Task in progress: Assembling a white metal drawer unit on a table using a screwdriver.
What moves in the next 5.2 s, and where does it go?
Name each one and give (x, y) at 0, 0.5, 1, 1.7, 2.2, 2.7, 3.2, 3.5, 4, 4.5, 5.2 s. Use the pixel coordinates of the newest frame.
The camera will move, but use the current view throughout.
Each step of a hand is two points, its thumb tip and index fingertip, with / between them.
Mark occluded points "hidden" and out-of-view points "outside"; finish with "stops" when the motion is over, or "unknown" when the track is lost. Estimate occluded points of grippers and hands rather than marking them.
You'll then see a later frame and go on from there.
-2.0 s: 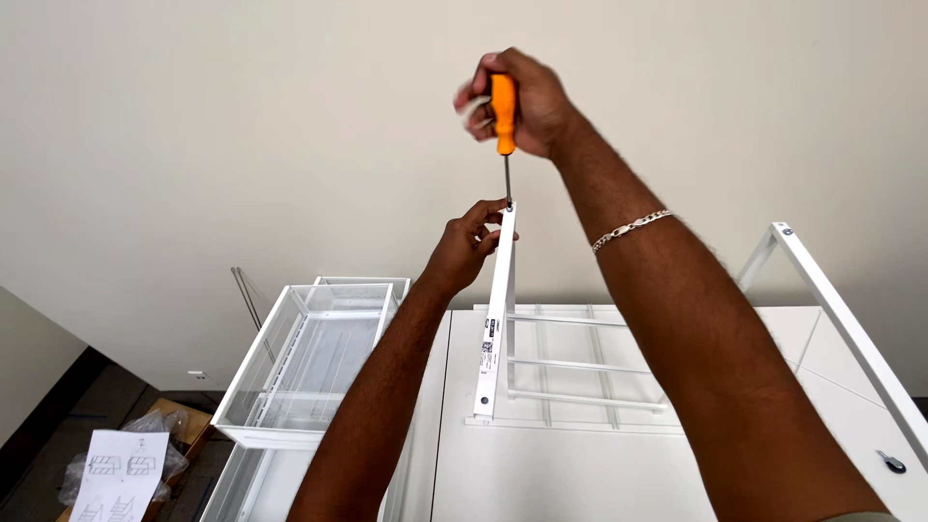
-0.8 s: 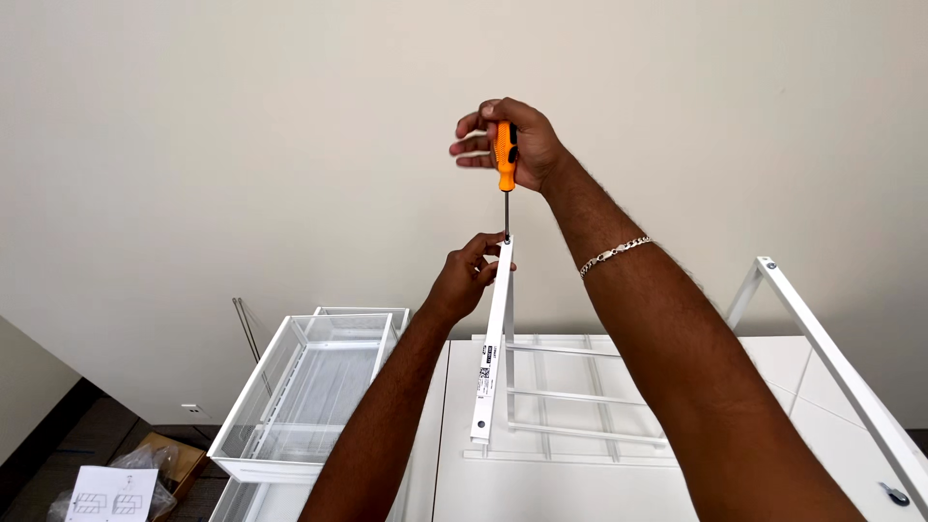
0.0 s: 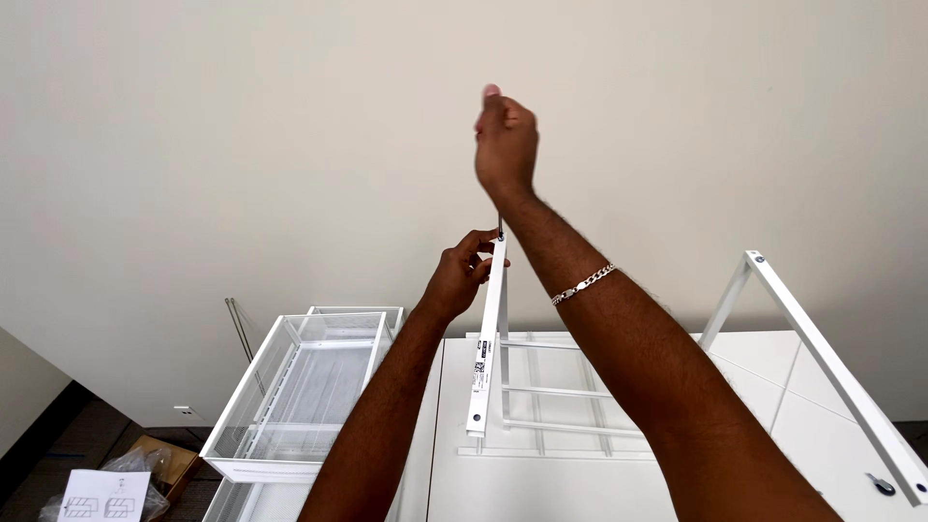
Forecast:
orange-handled screwdriver: (500, 220) (494, 174) (487, 184) (492, 170) (495, 180) (508, 122) (503, 177) (497, 182) (497, 179) (496, 176) (507, 174)
white side frame with two crossbars: (566, 345) (574, 346) (570, 346) (577, 348) (575, 347) (546, 348) (591, 353) (582, 350) (544, 348) (585, 354) (553, 348)
right hand: (499, 95)/(490, 134) (475, 110)/(475, 132) (465, 115)/(474, 140) (481, 96)/(469, 122) (478, 111)/(482, 136) (506, 106)/(507, 140) (490, 113)/(481, 131) (472, 109)/(485, 139) (505, 101)/(510, 139) (486, 110)/(460, 118) (490, 91)/(486, 135)

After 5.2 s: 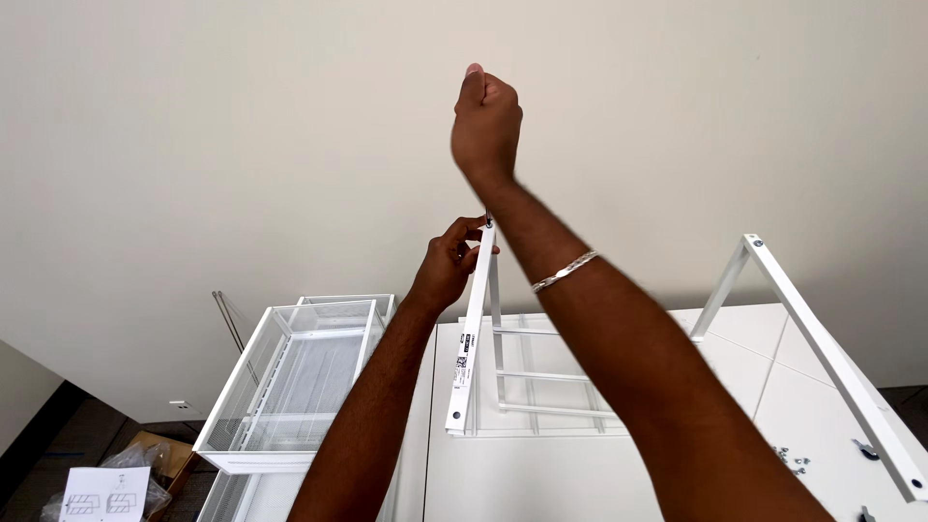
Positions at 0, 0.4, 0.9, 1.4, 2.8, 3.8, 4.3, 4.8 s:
orange-handled screwdriver: (491, 156) (498, 154) (470, 172) (480, 206) (478, 116) (633, 417) (747, 328) (738, 275)
white side frame with two crossbars: (544, 332) (566, 340) (564, 337) (544, 334) (535, 336) (601, 339) (612, 333) (618, 308)
left hand: (479, 247)/(488, 224) (477, 252)/(489, 223) (480, 252)/(487, 229) (480, 249)/(488, 229) (480, 250)/(487, 234) (492, 251)/(489, 224) (491, 237)/(483, 216) (497, 215)/(491, 220)
right hand: (470, 69)/(468, 116) (514, 89)/(496, 98) (440, 106)/(450, 131) (425, 103)/(436, 132) (458, 93)/(457, 113) (602, 416)/(607, 417) (713, 319)/(720, 292) (704, 263)/(710, 260)

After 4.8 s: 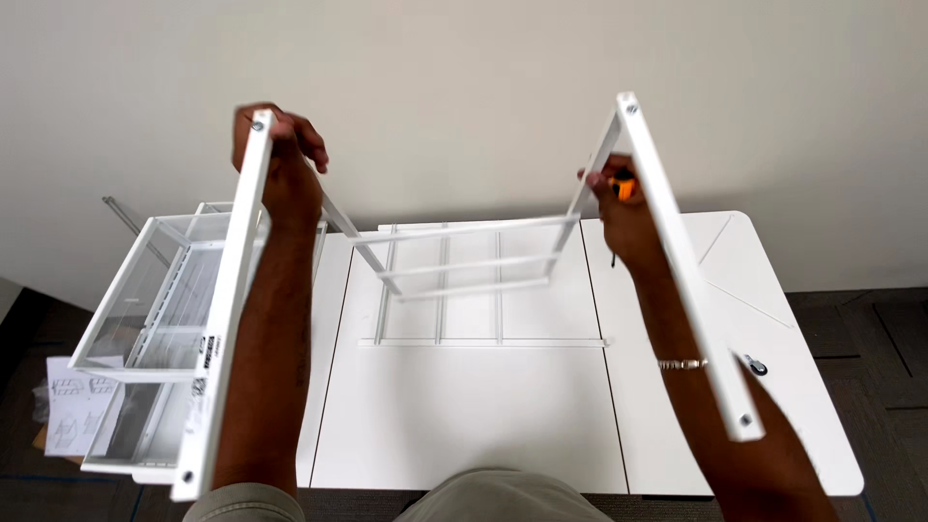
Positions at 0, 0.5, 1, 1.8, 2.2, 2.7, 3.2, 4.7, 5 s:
orange-handled screwdriver: (624, 187) (617, 283) (614, 336) (659, 312) (622, 265) (618, 239) (631, 281) (595, 311) (573, 314)
white side frame with two crossbars: (464, 229) (347, 233) (266, 244) (200, 256) (210, 269) (204, 278) (218, 284) (287, 264) (287, 264)
white ladder-like side frame: (497, 284) (497, 284) (474, 286) (505, 259) (500, 231) (496, 234) (501, 287) (500, 266) (468, 264)
left hand: (274, 114)/(290, 119) (27, 120)/(42, 152) outside (38, 216)/(30, 239) (102, 226)/(86, 245) (155, 253)/(113, 257) (169, 280)/(147, 272) (220, 298)/(210, 287) (168, 293)/(205, 289)
right hand: (589, 172)/(597, 168) (590, 299)/(614, 299) (604, 340)/(610, 348) (633, 300)/(647, 304) (599, 232)/(623, 241) (579, 216)/(605, 214) (580, 269)/(610, 256) (546, 315)/(557, 293) (527, 321)/(537, 297)

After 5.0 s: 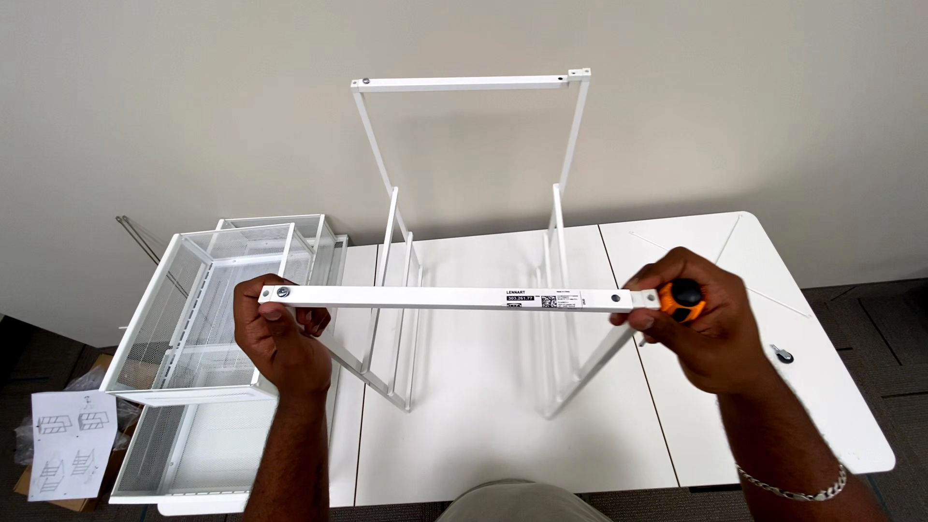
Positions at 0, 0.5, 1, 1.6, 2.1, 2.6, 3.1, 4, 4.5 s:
orange-handled screwdriver: (680, 302) (658, 295) (636, 317) (641, 289) (601, 106) (604, 104) (602, 103) (564, 125) (631, 250)
white side frame with two crossbars: (383, 268) (398, 273) (398, 273) (390, 275) (386, 286) (381, 288) (382, 288) (379, 284) (398, 264)
white ladder-like side frame: (563, 261) (559, 263) (571, 270) (579, 260) (556, 280) (558, 281) (557, 281) (548, 274) (566, 268)
left hand: (270, 301)/(290, 298) (191, 303)/(171, 234) (544, 117)/(567, 52) (542, 92)/(557, 86) (545, 101)/(565, 82) (544, 98)/(562, 86) (544, 95)/(554, 82) (546, 94)/(543, 92) (541, 106)/(550, 59)
right hand: (631, 312)/(638, 289) (610, 314)/(616, 292) (592, 344)/(596, 319) (630, 325)/(581, 294) (569, 100)/(573, 82) (575, 98)/(579, 84) (570, 99)/(572, 89) (556, 131)/(569, 68) (604, 220)/(573, 212)

